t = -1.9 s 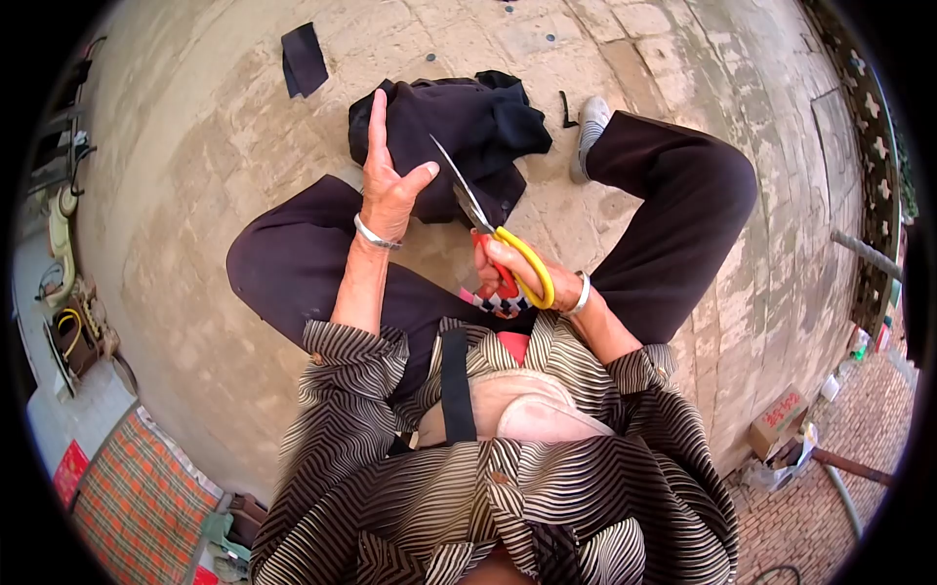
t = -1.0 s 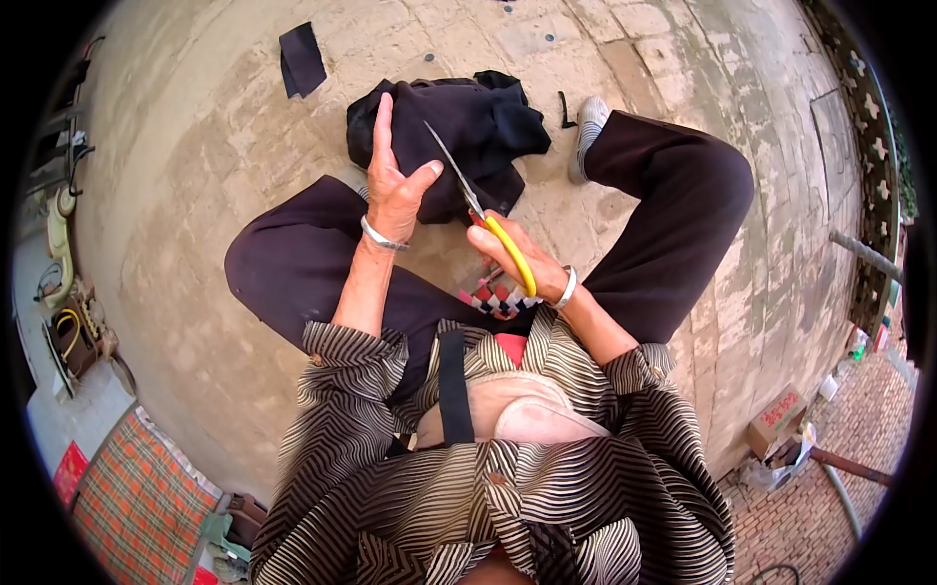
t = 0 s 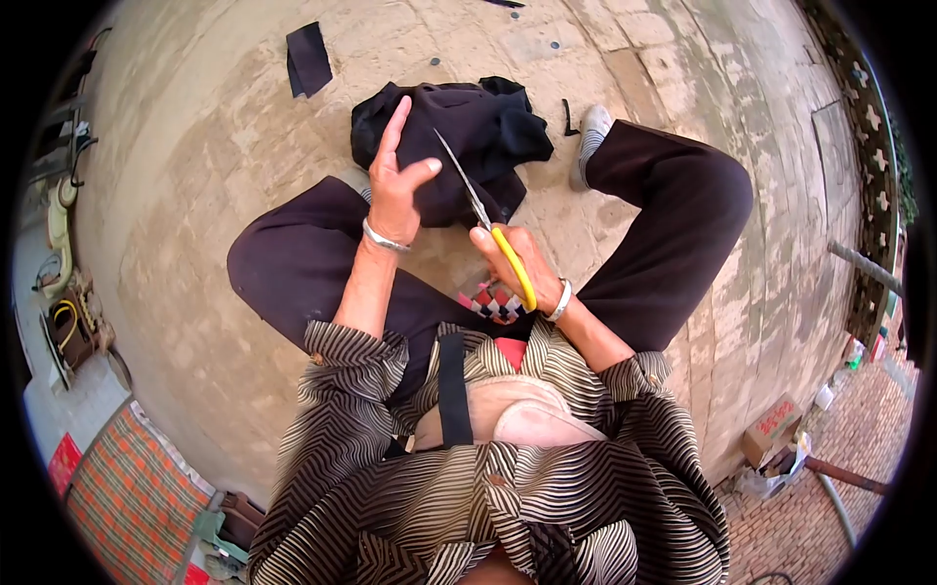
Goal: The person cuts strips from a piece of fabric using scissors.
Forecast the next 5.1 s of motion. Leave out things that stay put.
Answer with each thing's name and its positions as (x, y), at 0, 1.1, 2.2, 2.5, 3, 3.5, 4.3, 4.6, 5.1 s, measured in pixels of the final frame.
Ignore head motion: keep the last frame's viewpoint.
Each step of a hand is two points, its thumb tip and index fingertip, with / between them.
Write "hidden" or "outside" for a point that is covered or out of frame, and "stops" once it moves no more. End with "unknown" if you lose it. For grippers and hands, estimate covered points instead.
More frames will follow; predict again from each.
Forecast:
left hand: (437, 162)/(410, 101) (437, 166)/(384, 109) (444, 172)/(394, 108) unknown
right hand: (474, 230)/(497, 260) (477, 246)/(481, 258) (481, 234)/(497, 260) (479, 233)/(500, 262) (479, 237)/(490, 262) (479, 229)/(498, 264) (492, 232)/(498, 262) (494, 232)/(494, 257) (475, 251)/(502, 269)

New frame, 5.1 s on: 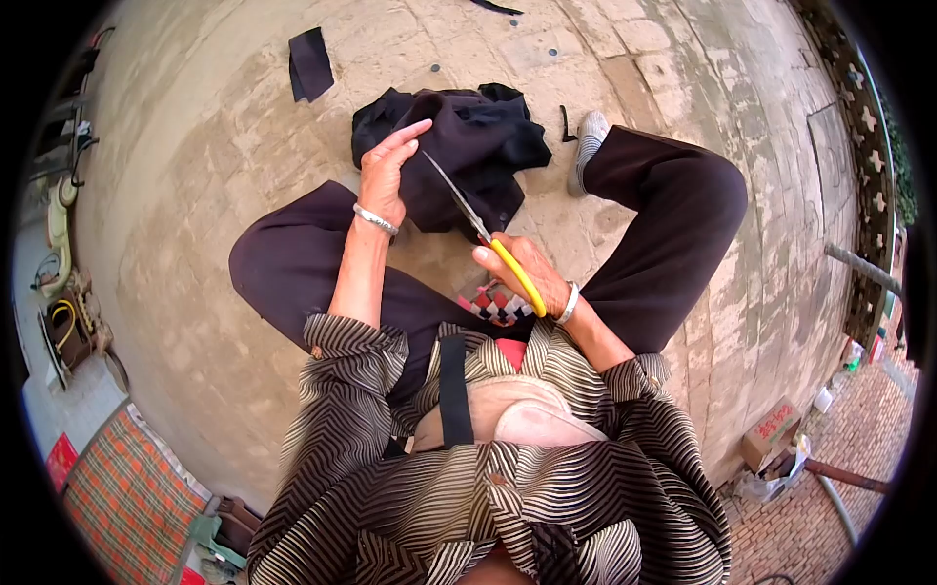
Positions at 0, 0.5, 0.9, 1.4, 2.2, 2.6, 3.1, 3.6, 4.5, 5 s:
scissors with yellow and red handles: (486, 237) (488, 231) (492, 234) (488, 223) stops
left hand: (416, 146)/(428, 126) (429, 154)/(398, 111) (434, 163)/(390, 106) (446, 173)/(404, 114) unknown
right hand: (475, 250)/(500, 269) (476, 238)/(489, 260) (485, 242)/(500, 267) (481, 246)/(485, 257) (479, 228)/(495, 262) (474, 236)/(486, 252) (477, 226)/(493, 256) (476, 230)/(498, 257) (468, 251)/(488, 259) (480, 244)/(489, 259)

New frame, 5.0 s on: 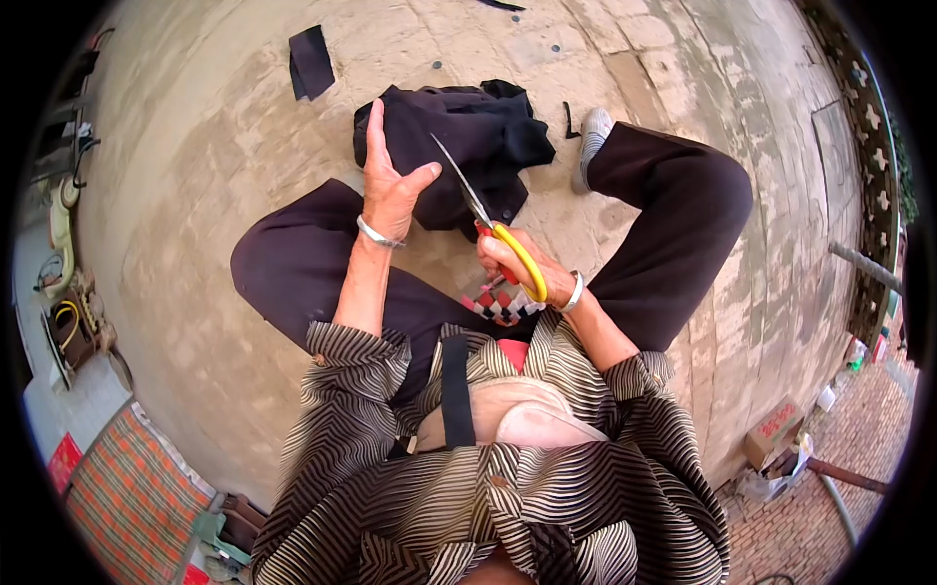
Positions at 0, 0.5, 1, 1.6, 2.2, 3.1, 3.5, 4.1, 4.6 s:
scissors with yellow and red handles: (488, 224) (489, 226) (487, 230) (486, 227) (495, 233) (493, 228) (488, 245) stops
dark fabric garment: (455, 149) (455, 149) (454, 148) (456, 149) (455, 149) (479, 158) (478, 172) (461, 174) (458, 173)
right hand: (481, 243)/(490, 258) (480, 234)/(491, 262) (474, 234)/(499, 266) (482, 242)/(492, 267) (492, 249)/(495, 267) (486, 238)/(499, 264) (482, 255)/(496, 274) stops

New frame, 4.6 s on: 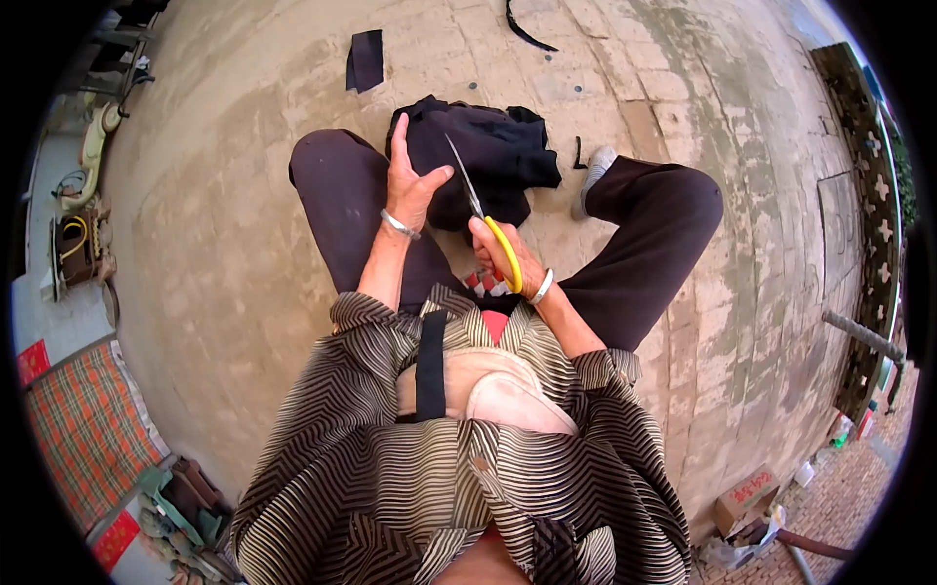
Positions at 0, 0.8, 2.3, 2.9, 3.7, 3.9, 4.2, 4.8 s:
left hand: (452, 170)/(409, 115) (454, 176)/(419, 116) (457, 179)/(421, 117) (438, 162)/(430, 123) (447, 169)/(406, 121) stops
right hand: (471, 221)/(484, 247) (470, 230)/(475, 253) (471, 220)/(485, 252) (475, 233)/(492, 266) (474, 237)/(490, 268) (476, 239)/(485, 265) (476, 241)/(475, 256) (480, 233)/(485, 259)

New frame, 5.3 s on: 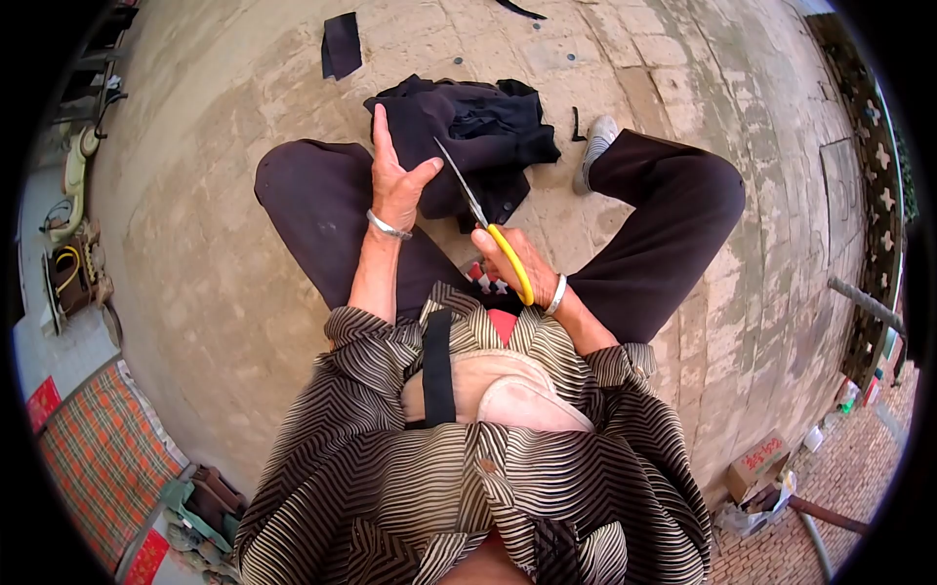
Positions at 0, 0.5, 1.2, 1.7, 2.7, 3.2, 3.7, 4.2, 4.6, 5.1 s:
left hand: (441, 163)/(386, 105) (443, 162)/(390, 105) (449, 164)/(411, 108) unknown

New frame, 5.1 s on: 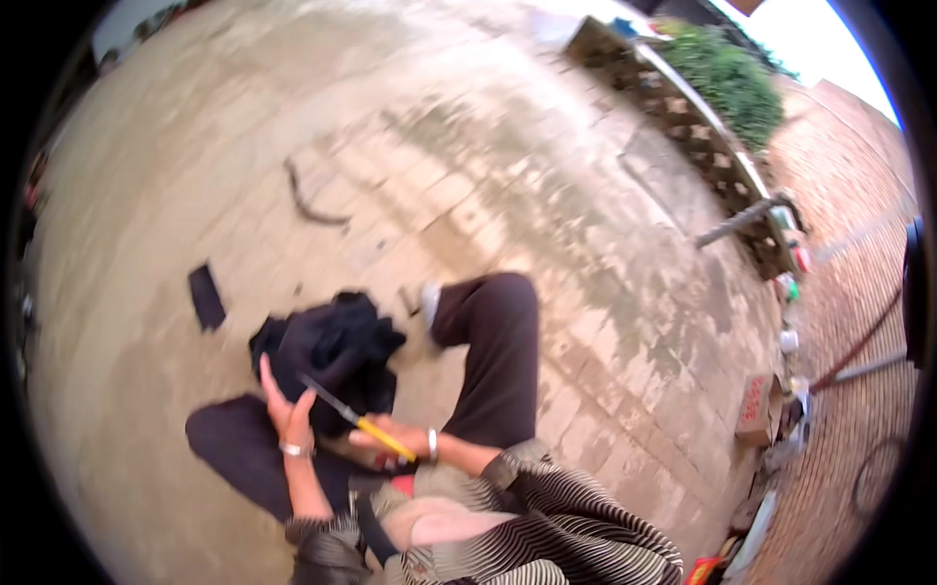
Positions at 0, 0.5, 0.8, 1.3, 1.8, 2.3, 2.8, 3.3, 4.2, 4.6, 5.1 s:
dark fabric garment: (329, 358) (332, 353) (333, 355) (333, 355) (334, 355) (334, 355) (348, 357) (359, 360) (352, 358) stops

